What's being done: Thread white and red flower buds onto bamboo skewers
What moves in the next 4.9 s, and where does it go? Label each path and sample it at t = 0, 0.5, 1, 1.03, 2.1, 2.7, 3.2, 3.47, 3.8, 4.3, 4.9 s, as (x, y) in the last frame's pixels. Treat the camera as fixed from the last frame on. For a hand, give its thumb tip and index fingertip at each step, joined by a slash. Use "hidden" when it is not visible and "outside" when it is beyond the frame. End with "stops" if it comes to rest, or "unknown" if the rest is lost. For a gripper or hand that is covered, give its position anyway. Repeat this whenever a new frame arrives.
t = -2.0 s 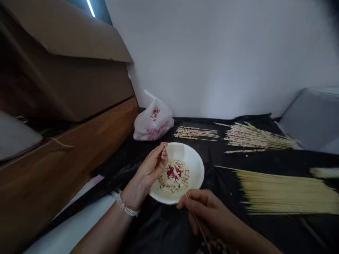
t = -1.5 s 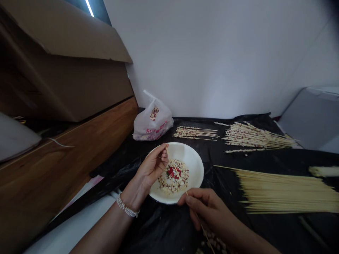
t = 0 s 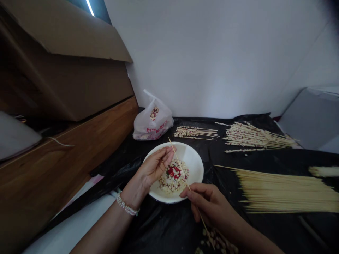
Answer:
bamboo skewer: (186, 183) (181, 191) (182, 190) (182, 190) (183, 190) (182, 191) (182, 192) (182, 191) (182, 189) (181, 191) (185, 188)
left hand: (167, 151)/(171, 146) (165, 149)/(167, 144) (168, 149)/(170, 144) (168, 149)/(170, 144) (168, 150)/(171, 145) (167, 150)/(168, 144) (167, 150)/(168, 145) (168, 150)/(170, 145) (162, 145)/(167, 144) (165, 146)/(166, 144) (170, 150)/(172, 148)
right hand: (184, 189)/(180, 202) (178, 201)/(177, 215) (180, 199)/(178, 213) (179, 199)/(178, 213) (180, 197)/(177, 211) (179, 201)/(176, 215) (178, 200)/(176, 215) (177, 200)/(176, 215) (177, 200)/(177, 212) (177, 201)/(177, 213) (180, 196)/(179, 209)

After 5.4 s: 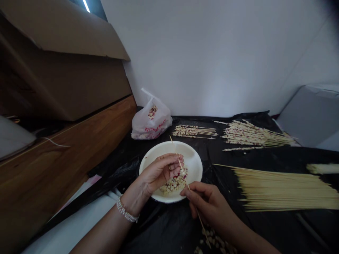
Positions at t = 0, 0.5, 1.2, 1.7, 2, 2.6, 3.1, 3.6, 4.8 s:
bamboo skewer: (186, 181) (186, 181) (186, 180) (181, 190) stops
left hand: (180, 157)/(180, 156) (181, 159)/(181, 158) (170, 154)/(173, 149) (162, 148)/(164, 142) (161, 147)/(161, 142) (162, 147)/(162, 141) (162, 148)/(161, 141) (163, 147)/(163, 141) (162, 145)/(165, 141)
right hand: (182, 189)/(189, 208) (183, 189)/(183, 204) (182, 190)/(182, 203) (177, 199)/(175, 213) (174, 206)/(176, 217) (176, 201)/(175, 214) (176, 201)/(175, 214) (176, 202)/(175, 214) (177, 199)/(176, 212)

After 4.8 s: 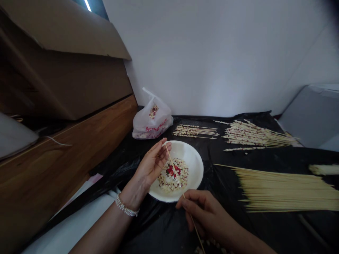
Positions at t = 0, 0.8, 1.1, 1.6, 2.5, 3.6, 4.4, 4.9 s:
bamboo skewer: (182, 189) (182, 189) (183, 189) (184, 187) (191, 179) (195, 177) (187, 184) (182, 192)
left hand: (163, 144)/(166, 140) (163, 145)/(166, 145) (164, 145)/(167, 146) (169, 145)/(170, 146) (188, 161)/(190, 165) unknown
right hand: (178, 198)/(177, 211) (179, 198)/(176, 211) (180, 199)/(178, 212) (181, 197)/(181, 212) (187, 185)/(187, 200) (190, 180)/(187, 190) (183, 193)/(180, 206) (177, 204)/(177, 216)

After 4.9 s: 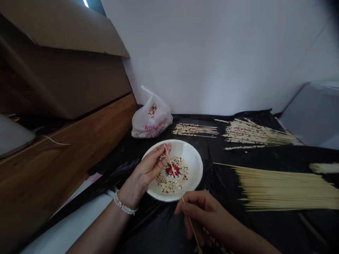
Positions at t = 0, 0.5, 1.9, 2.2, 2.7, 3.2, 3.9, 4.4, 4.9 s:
right hand: (175, 203)/(176, 216) (176, 202)/(175, 215) (178, 199)/(175, 215) (178, 199)/(175, 214) (178, 199)/(176, 214) (178, 200)/(175, 215) (178, 199)/(176, 214) (179, 198)/(176, 213) (178, 196)/(176, 212)

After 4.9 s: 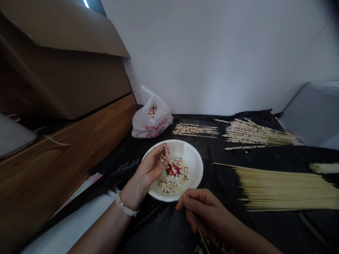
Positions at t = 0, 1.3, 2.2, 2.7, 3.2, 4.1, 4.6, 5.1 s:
bamboo skewer: (182, 188) (186, 181) (186, 182) (184, 184) (181, 189) stops
handful of white and red flower buds: hidden (171, 167) (164, 159) (161, 158) stops
right hand: (179, 196)/(177, 212) (181, 190)/(183, 206) (182, 189)/(179, 201) (180, 192)/(177, 204) (178, 197)/(175, 211) stops

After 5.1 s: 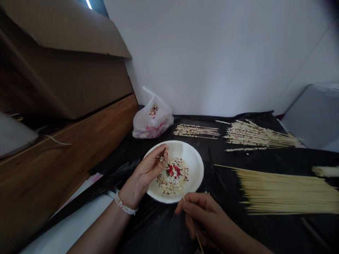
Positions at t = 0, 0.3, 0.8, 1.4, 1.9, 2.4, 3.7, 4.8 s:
bamboo skewer: (181, 191) (182, 191) (182, 191) (184, 189) (185, 185) (186, 183) (185, 187) (181, 192)
handful of white and red flower buds: (162, 159) (162, 160) (163, 158) (167, 163) (172, 169) (172, 171) (163, 157) (161, 158)
left hand: (165, 148)/(164, 141) (166, 148)/(164, 142) (165, 149)/(164, 146) (171, 154)/(170, 151) (179, 161)/(177, 159) (182, 165)/(180, 162) (164, 151)/(166, 144) (164, 149)/(166, 144)
right hand: (178, 199)/(177, 215) (179, 199)/(177, 214) (179, 198)/(177, 213) (180, 198)/(179, 212) (182, 195)/(179, 208) (183, 195)/(185, 210) (180, 196)/(177, 208) (177, 201)/(175, 213)

